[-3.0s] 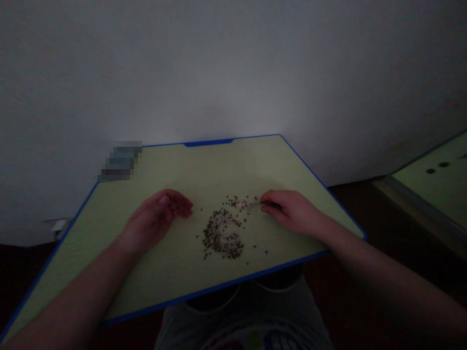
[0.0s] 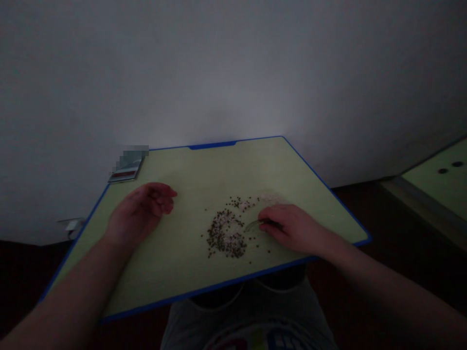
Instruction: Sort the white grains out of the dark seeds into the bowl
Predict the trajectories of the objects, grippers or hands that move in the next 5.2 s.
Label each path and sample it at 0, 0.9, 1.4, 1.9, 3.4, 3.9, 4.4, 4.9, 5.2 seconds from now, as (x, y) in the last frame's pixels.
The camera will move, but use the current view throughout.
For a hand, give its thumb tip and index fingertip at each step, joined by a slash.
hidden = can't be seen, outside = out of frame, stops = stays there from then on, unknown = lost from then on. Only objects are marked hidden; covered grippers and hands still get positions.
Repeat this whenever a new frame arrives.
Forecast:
metal tweezers: (259, 222) (263, 223) (262, 221) (264, 225) (266, 211) (266, 208) (266, 206) (263, 213) (262, 211)
left hand: (147, 186)/(165, 190) (90, 143)/(112, 151) (154, 172)/(168, 181) (164, 182)/(173, 188) stops
right hand: (262, 226)/(260, 227) (266, 227)/(265, 227) (266, 225)/(265, 226) (267, 228)/(263, 228) (269, 218)/(266, 216) (268, 214)/(266, 212) (268, 212)/(265, 209) (265, 219)/(263, 219) (266, 216)/(264, 215)

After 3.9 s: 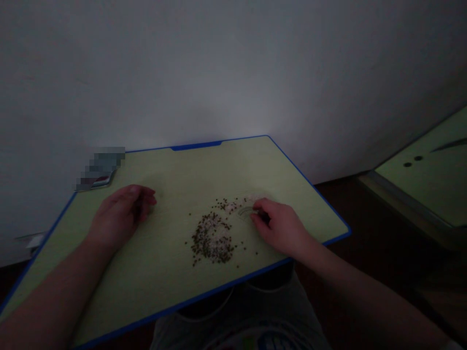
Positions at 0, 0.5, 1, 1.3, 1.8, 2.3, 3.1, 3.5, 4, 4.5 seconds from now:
metal tweezers: (252, 209) (252, 207) (250, 214) (248, 212) (243, 215) (245, 220) (243, 217) (248, 222) stops
right hand: (255, 215)/(253, 213) (254, 214)/(251, 210) (252, 220)/(249, 220) (253, 217)/(250, 216) (248, 220)/(246, 220) (250, 225)/(247, 225) (247, 222)/(244, 222) (250, 226)/(247, 227) (250, 229)/(248, 229) (248, 231)/(246, 231)

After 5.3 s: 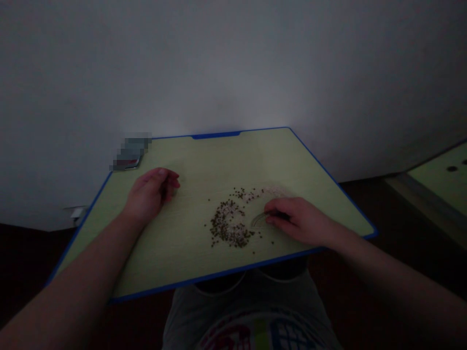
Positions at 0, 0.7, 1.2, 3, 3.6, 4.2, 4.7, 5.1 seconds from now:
metal tweezers: (265, 214) (270, 222) (293, 209) (275, 201) (271, 208) (267, 213) (281, 197) (268, 196)
right hand: (269, 219)/(266, 219) (274, 227)/(271, 226) (296, 215)/(293, 215) (277, 208)/(276, 207) (276, 213)/(274, 214) (271, 218)/(269, 218) (282, 205)/(280, 204) (271, 203)/(269, 204)

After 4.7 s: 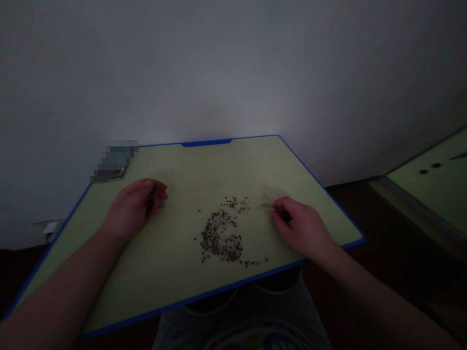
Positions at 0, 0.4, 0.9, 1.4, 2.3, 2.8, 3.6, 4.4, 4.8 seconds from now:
metal tweezers: (273, 206) (260, 205) (278, 163) (275, 179) (267, 197) (266, 195) (267, 198) (263, 195) (264, 200)
right hand: (273, 214)/(272, 213) (263, 213)/(261, 213) (278, 166)/(280, 167) (274, 186)/(277, 186) (272, 204)/(267, 199) (270, 201)/(266, 197) (269, 205)/(265, 200) (268, 199)/(262, 196) (268, 207)/(262, 203)

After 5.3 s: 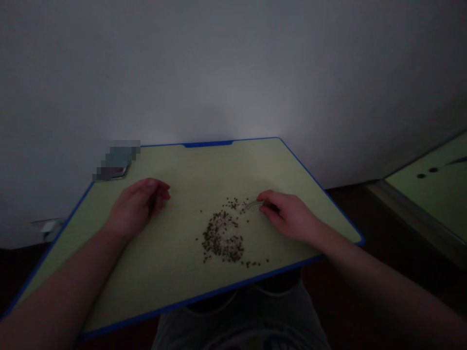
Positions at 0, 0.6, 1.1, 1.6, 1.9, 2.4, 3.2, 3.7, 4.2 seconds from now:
metal tweezers: (258, 202) (249, 207) (272, 195) (267, 193) (280, 202) (276, 203) (267, 219) (266, 220) (272, 212)
right hand: (263, 208)/(255, 204) (253, 214)/(246, 209) (275, 200)/(271, 194) (271, 200)/(267, 196) (285, 208)/(281, 204) (280, 211)/(275, 205) (274, 223)/(266, 221) (272, 228)/(264, 224) (274, 220)/(268, 215)

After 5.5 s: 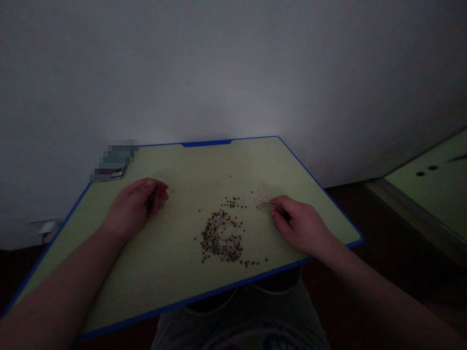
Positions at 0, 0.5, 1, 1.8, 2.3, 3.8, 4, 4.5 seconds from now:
metal tweezers: (270, 204) (273, 198) (270, 203) (271, 195) (263, 191) (274, 194) (272, 196) (272, 191)
right hand: (276, 212)/(271, 207) (278, 204)/(273, 199) (275, 211)/(268, 206) (275, 201)/(271, 195) (264, 194)/(261, 189) (276, 202)/(272, 196) (276, 203)/(273, 197) (275, 198)/(271, 192)

